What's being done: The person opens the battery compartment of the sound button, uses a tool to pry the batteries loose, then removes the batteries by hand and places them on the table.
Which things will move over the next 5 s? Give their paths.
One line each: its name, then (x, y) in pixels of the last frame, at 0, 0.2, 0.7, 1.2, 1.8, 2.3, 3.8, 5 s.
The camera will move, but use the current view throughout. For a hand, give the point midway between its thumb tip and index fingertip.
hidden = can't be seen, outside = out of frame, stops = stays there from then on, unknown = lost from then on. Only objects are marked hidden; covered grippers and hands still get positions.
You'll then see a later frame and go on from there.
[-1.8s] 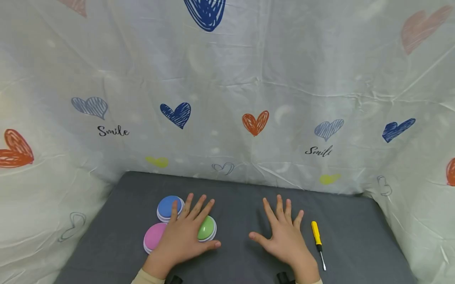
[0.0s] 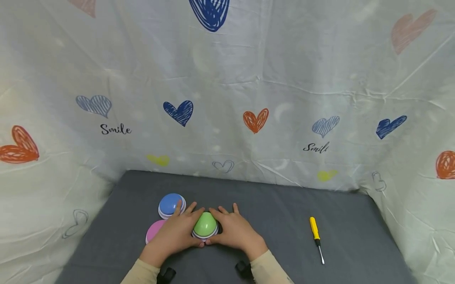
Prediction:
green sound button with white base: (205, 226) (206, 226) (210, 229) (216, 232) (225, 234) (229, 235) (234, 236) (240, 232)
left hand: (193, 223) (194, 223) (198, 228) (204, 229) (212, 232) (216, 233) (221, 233) (229, 227)
right hand: (195, 221) (196, 222) (199, 226) (205, 228) (213, 230) (217, 231) (224, 230) (226, 225)

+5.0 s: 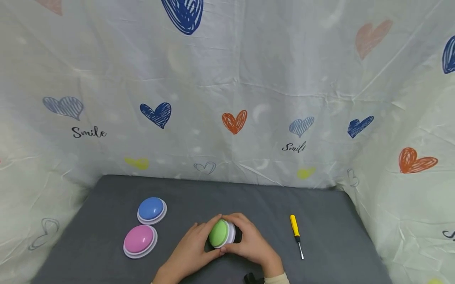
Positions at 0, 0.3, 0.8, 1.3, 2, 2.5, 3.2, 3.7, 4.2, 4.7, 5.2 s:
left hand: (211, 228) (211, 231) (204, 233) stops
right hand: (208, 227) (208, 225) (205, 227) (205, 229) (204, 231) (207, 233) (209, 235) (212, 235) (213, 235) (212, 229) (206, 236)

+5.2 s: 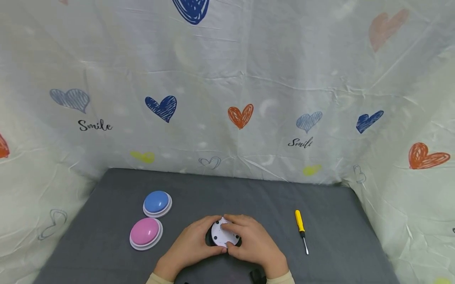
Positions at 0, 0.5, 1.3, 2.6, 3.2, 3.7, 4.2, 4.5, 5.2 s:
green sound button with white base: (224, 234) (224, 233) (223, 232) (222, 232) (222, 237) (220, 243) (221, 247) (221, 248) (219, 244)
small white battery cover: (226, 239) (225, 239) (224, 239) (223, 239) (224, 243) (222, 249) (223, 252) (223, 252) hidden
left hand: (212, 229) (212, 229) (213, 228) (211, 227) (210, 232) (211, 236) (212, 239) stops
right hand: (211, 231) (210, 233) (211, 235) (209, 234) (210, 236) (208, 245) stops

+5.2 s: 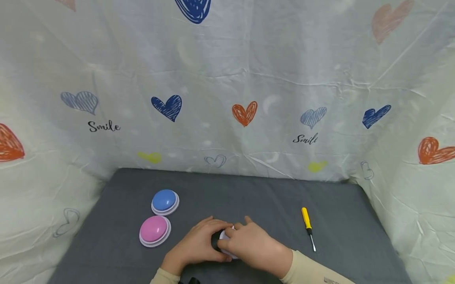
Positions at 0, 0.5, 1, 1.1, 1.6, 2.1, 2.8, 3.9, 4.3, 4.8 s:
small white battery cover: hidden hidden hidden hidden hidden hidden hidden (347, 201) (346, 191) (345, 190)
right hand: (213, 245) (214, 244) (214, 243) (214, 243) (217, 243) (223, 240) (232, 234) (329, 202) (329, 192) (329, 191)

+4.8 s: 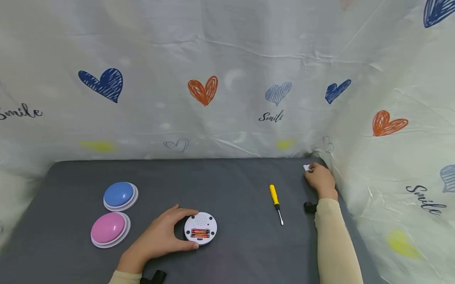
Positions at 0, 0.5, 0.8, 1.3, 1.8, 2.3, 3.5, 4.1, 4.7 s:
yellow-handled screwdriver: (277, 204) (277, 204) (277, 204) (274, 203) (273, 195) (270, 188) (229, 212) (227, 216) (224, 221)
right hand: (294, 169) (270, 176) (257, 185) (256, 195) (257, 190) (249, 186) (213, 211) (208, 215) (206, 221)

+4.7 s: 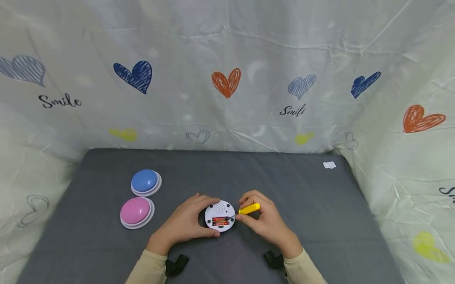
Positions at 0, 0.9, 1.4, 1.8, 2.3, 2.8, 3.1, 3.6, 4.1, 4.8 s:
yellow-handled screwdriver: (242, 212) (240, 208) (239, 209) (241, 209) (245, 206) (249, 201) stops
right hand: (224, 211) (228, 203) (227, 205) (229, 206) (237, 199) (242, 193) (241, 193) (243, 192) stops

